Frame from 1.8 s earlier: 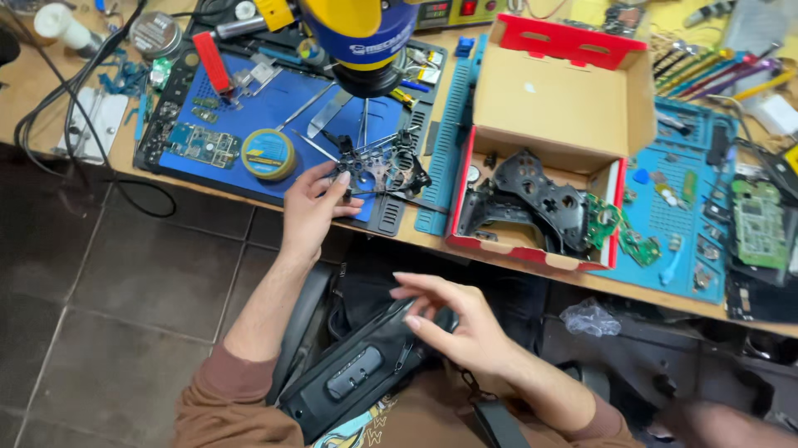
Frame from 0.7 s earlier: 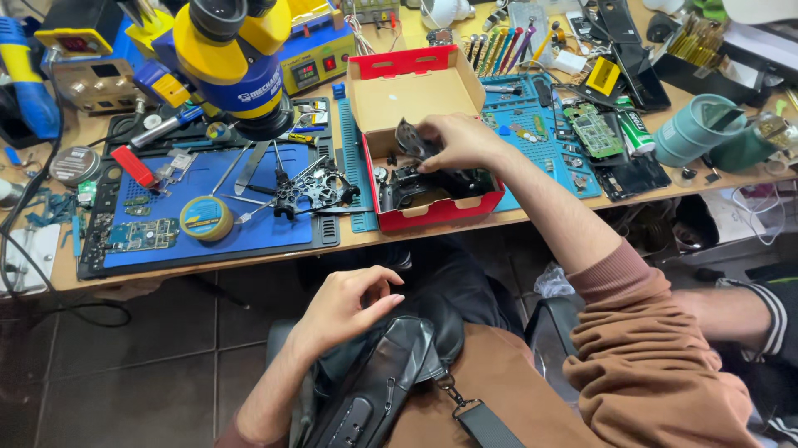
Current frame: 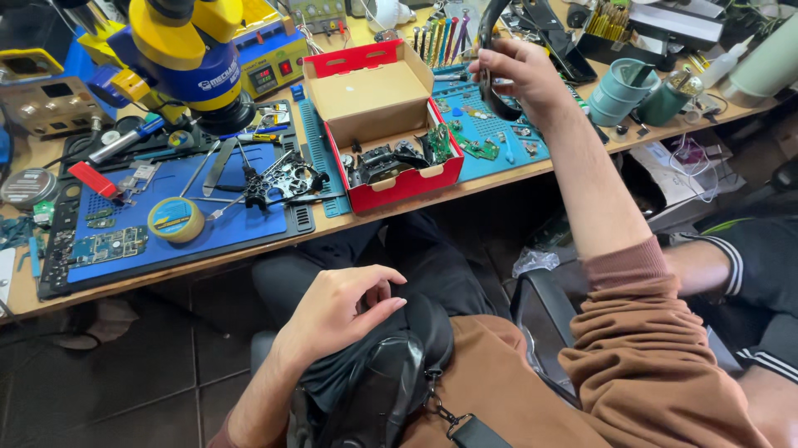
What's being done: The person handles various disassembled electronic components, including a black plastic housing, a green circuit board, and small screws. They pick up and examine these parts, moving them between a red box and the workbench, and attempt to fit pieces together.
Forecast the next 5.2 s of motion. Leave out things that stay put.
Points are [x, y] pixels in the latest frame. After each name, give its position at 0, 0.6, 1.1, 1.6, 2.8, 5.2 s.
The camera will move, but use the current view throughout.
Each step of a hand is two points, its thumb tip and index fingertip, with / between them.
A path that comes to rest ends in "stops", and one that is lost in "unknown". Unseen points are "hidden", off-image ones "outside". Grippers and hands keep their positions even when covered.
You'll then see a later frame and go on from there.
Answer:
black controller faceplate: [489, 65] [381, 75] [360, 90] [376, 98] stops
left hand: [402, 309]/[403, 296] [396, 318]/[396, 304] [397, 305]/[398, 288] [402, 310]/[402, 291] [461, 345]/[459, 328] outside
right hand: [479, 64]/[476, 59] [380, 110]/[397, 71] [358, 118]/[365, 85] [386, 98]/[391, 72] [493, 206]/[491, 187] unknown

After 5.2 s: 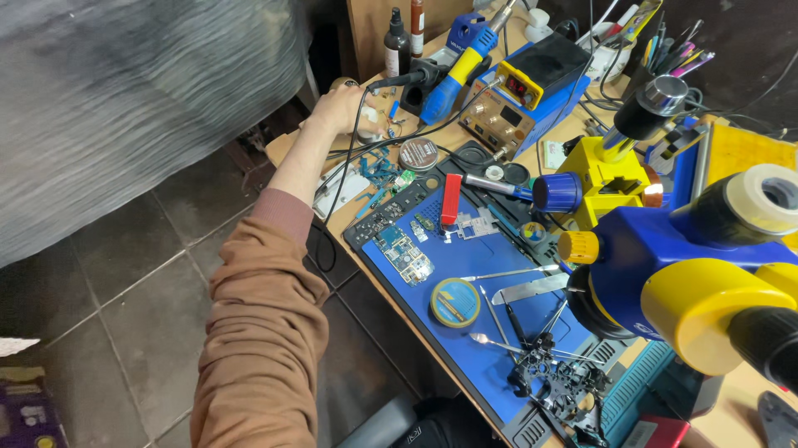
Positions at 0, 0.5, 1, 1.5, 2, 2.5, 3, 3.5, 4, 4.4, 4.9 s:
white wire spool: [369, 121] [333, 109] [341, 132] stops
left hand: [392, 144]/[379, 114] [347, 119]/[340, 98] [346, 124]/[339, 97] [369, 148]/[368, 145] [365, 180]/[365, 176] [331, 268]/[333, 259] [317, 371]/[328, 357] outside/[370, 439] outside outside outside

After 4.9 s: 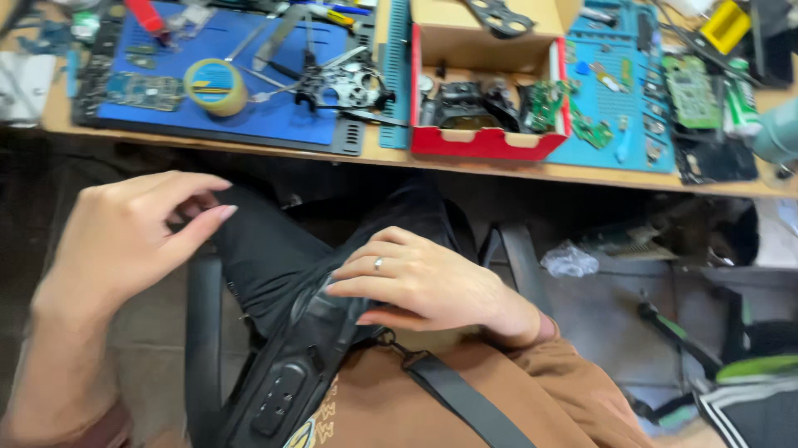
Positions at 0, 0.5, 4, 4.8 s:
left hand: [224, 218]/[225, 196] [232, 205]/[230, 193] outside outside
right hand: [359, 326]/[332, 297] [350, 288]/[329, 263] unknown

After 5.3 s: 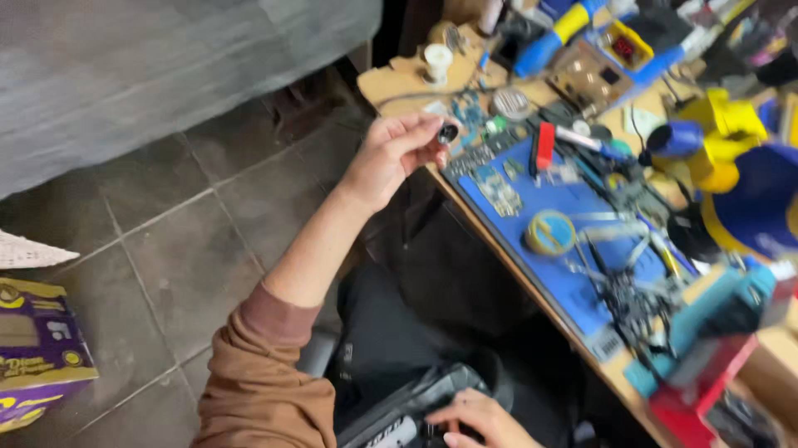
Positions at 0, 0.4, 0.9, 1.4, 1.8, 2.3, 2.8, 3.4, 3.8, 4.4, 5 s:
small black thumbstick cap: [448, 132] [478, 353] [506, 437] outside outside [596, 447] outside outside outside outside outside
left hand: [437, 130]/[458, 134] [475, 355]/[489, 348] [505, 438]/[517, 437] outside outside [600, 441]/outside outside outside outside outside outside
right hand: [447, 444]/[431, 428] outside outside outside outside outside outside outside outside outside outside

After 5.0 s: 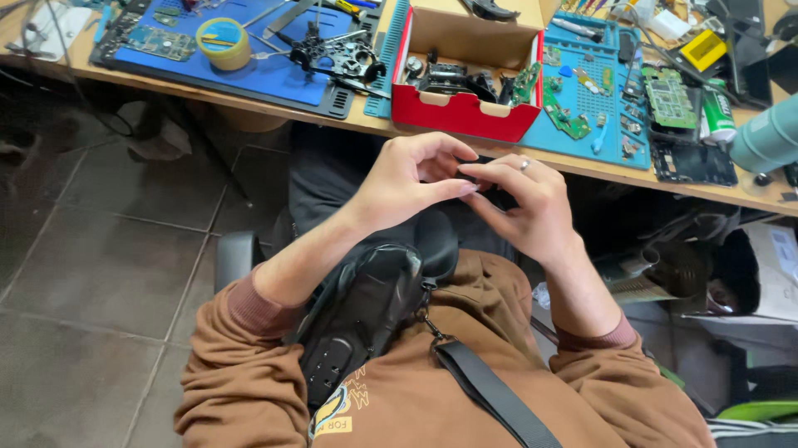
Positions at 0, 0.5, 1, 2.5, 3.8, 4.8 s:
small black thumbstick cap: [475, 180] [574, 114] [545, 126] stops
elongated green circuit board: [566, 119] [566, 119] [566, 119] [598, 58] [575, 117] [568, 106]
green circuit board with round holes: [525, 86] [525, 86] [525, 86] [525, 86] [525, 86] [532, 49]
left hand: [474, 197]/[478, 161] [420, 123]/[419, 119] [349, 62]/[349, 64] [320, 73]/[302, 44] [322, 71]/[314, 53] [320, 71]/[312, 50]
right hand: [465, 198]/[464, 177] [566, 126]/[572, 113] [559, 127]/[580, 117] [588, 95]/[612, 81] [558, 129]/[577, 121] [549, 63]/[559, 31]

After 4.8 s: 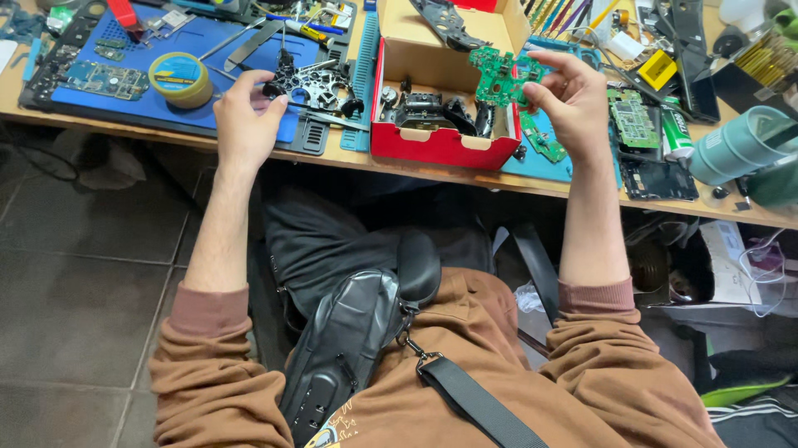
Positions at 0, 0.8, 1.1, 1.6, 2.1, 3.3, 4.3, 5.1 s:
green circuit board with round holes: [505, 77] [494, 109] [480, 133] [440, 209] [419, 163] [429, 164] [457, 218] [422, 174]
left hand: [287, 102]/[277, 81] [286, 102]/[277, 81] [281, 101]/[266, 79] [432, 218]/[436, 198] [420, 172]/[417, 163] [431, 193]/[425, 167] [482, 246]/[468, 185] [433, 212]/[437, 137]
right hand: [523, 92]/[530, 61] [510, 87]/[502, 68] [487, 110]/[477, 92] [425, 190]/[420, 163] [431, 213]/[447, 143] [437, 200]/[455, 144] [455, 249]/[423, 182] [449, 187]/[445, 191]

